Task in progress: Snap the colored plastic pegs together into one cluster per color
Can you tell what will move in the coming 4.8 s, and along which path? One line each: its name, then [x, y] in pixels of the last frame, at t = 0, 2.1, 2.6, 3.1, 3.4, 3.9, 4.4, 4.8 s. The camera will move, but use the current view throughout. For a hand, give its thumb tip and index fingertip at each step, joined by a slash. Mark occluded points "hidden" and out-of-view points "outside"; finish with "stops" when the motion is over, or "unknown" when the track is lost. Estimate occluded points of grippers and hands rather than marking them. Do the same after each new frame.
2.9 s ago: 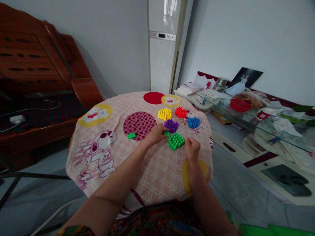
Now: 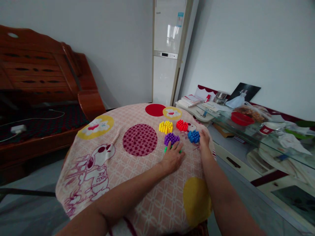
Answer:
pile of mixed colored pegs: hidden [148, 146] [141, 145] [133, 145] [134, 141] [139, 137] stops

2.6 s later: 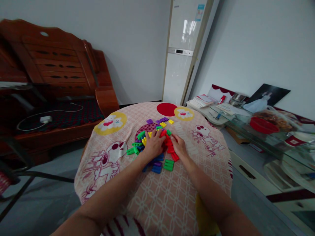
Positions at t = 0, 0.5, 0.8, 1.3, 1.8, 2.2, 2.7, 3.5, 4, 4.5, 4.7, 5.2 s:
pile of mixed colored pegs: [154, 146] [146, 144] [146, 140] [152, 137] [154, 137] [153, 137] [151, 141] stops
blue plastic peg: hidden hidden hidden hidden hidden hidden hidden [163, 142] [164, 146] [172, 145] [196, 129] [207, 128]
left hand: [162, 147]/[166, 139] [138, 129]/[138, 123] [135, 134]/[134, 129] [138, 157]/[140, 135] [145, 137]/[143, 124] [144, 127]/[145, 127] [137, 127]/[137, 127] [141, 130]/[141, 129] stops
right hand: [171, 137]/[169, 134] [141, 172]/[136, 158] [140, 160]/[140, 152] [166, 130]/[165, 127] [173, 135]/[170, 132] [171, 135]/[168, 132] [172, 135]/[172, 138] [163, 144]/[161, 139] [165, 148]/[166, 146] [171, 145]/[171, 141] [195, 130]/[194, 130] [206, 129]/[207, 128]

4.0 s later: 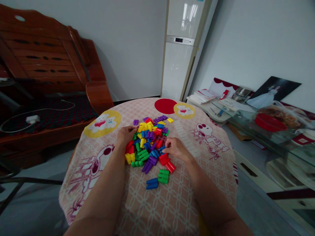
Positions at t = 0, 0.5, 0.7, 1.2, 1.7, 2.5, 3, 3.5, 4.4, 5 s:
blue plastic peg: [162, 149] [171, 148] [197, 130] [210, 128] stops
blue plastic peg: hidden hidden hidden hidden hidden hidden [150, 139] [176, 136] [214, 131] [211, 132]
right hand: [163, 151]/[165, 148] [170, 147]/[171, 143] [196, 130]/[195, 129] [208, 128]/[210, 127] [159, 135]/[156, 131] [154, 140]/[150, 134] [148, 142]/[146, 137] unknown

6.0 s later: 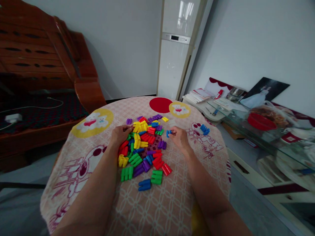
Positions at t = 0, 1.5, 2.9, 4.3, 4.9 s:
left hand: [131, 129]/[132, 128] [130, 137]/[131, 134] [147, 136]/[145, 136] [153, 137]/[156, 135] [136, 129]/[138, 127]
right hand: [170, 135]/[168, 133] [151, 142]/[146, 135] [182, 128]/[182, 127] [169, 133]/[167, 129] [161, 140]/[157, 138]

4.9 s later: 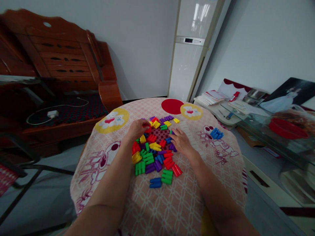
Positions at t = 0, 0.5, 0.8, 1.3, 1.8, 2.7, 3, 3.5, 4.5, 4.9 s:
blue plastic peg: [169, 140] [171, 135] [193, 129] [219, 138] hidden hidden hidden hidden hidden hidden
blue plastic peg: hidden hidden hidden hidden hidden [183, 128] [202, 128] [212, 131] hidden hidden
blue plastic peg: hidden hidden hidden hidden hidden hidden [149, 126] [149, 124] [174, 134] [174, 135]
left hand: [149, 128]/[150, 126] [147, 127]/[146, 127] [146, 129]/[145, 129] [147, 131]/[146, 132] [143, 128]/[142, 130] [145, 134]/[146, 133] [148, 128]/[147, 127] [149, 127]/[149, 125] [174, 135]/[173, 134] [175, 133]/[173, 132]
right hand: [172, 140]/[168, 138] [173, 138]/[173, 137] [196, 130]/[194, 128] [226, 138]/[223, 136] [205, 129]/[204, 130] [183, 130]/[183, 128] [203, 129]/[203, 128] [213, 134]/[213, 133] [175, 135]/[171, 131] [174, 138]/[171, 135]

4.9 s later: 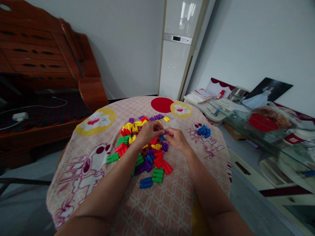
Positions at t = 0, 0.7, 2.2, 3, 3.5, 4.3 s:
blue plastic peg: [163, 134] [196, 123] hidden hidden hidden hidden
blue plastic peg: [150, 158] [150, 158] [150, 158] [181, 146] [199, 135] [202, 134]
left hand: [165, 132]/[162, 131] [160, 128]/[159, 129] [132, 115]/[132, 116] stops
right hand: [164, 137]/[161, 134] [198, 121]/[196, 122] [153, 162]/[145, 158] [182, 149]/[181, 146] [201, 137]/[198, 134] [206, 136]/[203, 135]

